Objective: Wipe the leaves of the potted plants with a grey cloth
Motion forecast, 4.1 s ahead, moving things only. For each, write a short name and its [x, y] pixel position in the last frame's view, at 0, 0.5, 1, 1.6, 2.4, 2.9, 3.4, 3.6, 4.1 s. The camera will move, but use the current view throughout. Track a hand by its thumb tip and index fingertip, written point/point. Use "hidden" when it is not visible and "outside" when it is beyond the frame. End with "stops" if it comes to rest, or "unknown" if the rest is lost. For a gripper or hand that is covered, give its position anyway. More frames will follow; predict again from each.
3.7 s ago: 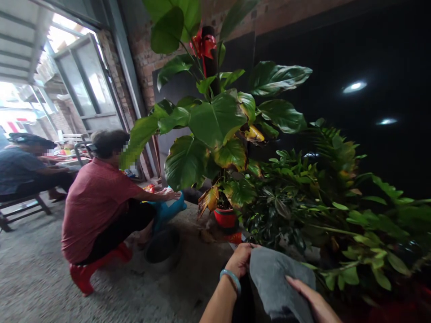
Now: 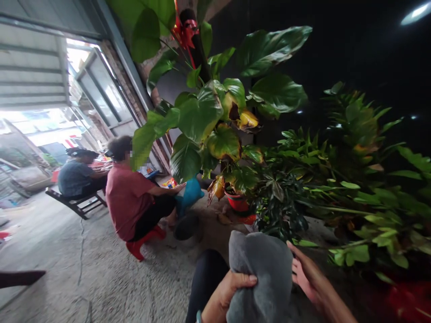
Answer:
grey cloth: [262, 275] [270, 210] [270, 206] [274, 233] [270, 254] [274, 260] [269, 235] [268, 252] [277, 260]
left hand: [256, 282]/[263, 274] [260, 211]/[269, 214] [263, 207]/[270, 209] [270, 228]/[278, 234] [259, 241]/[270, 252] [267, 245]/[277, 255] [263, 228]/[274, 234] [257, 238]/[269, 248] [265, 248]/[277, 256]
right hand: [283, 243]/[280, 252] [281, 245]/[285, 249] [286, 250]/[289, 254] [290, 254]/[294, 258] [294, 261]/[299, 262] [292, 260]/[297, 265] [291, 255]/[295, 257] [293, 259]/[298, 262] [293, 259]/[298, 266]

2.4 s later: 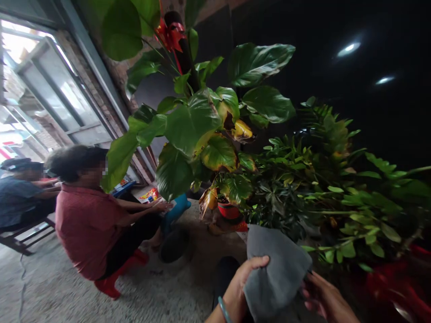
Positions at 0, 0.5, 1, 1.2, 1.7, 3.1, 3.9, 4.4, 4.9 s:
grey cloth: [276, 269] [281, 274] [272, 247] [275, 268] [286, 275] [287, 226] [264, 269] [275, 272] [274, 251]
left hand: [263, 255]/[276, 267] [271, 259]/[283, 268] [266, 240]/[277, 245] [262, 253]/[275, 262] [272, 264]/[284, 270] [276, 222]/[283, 222] [256, 257]/[264, 262] [267, 259]/[278, 265] [268, 243]/[277, 247]

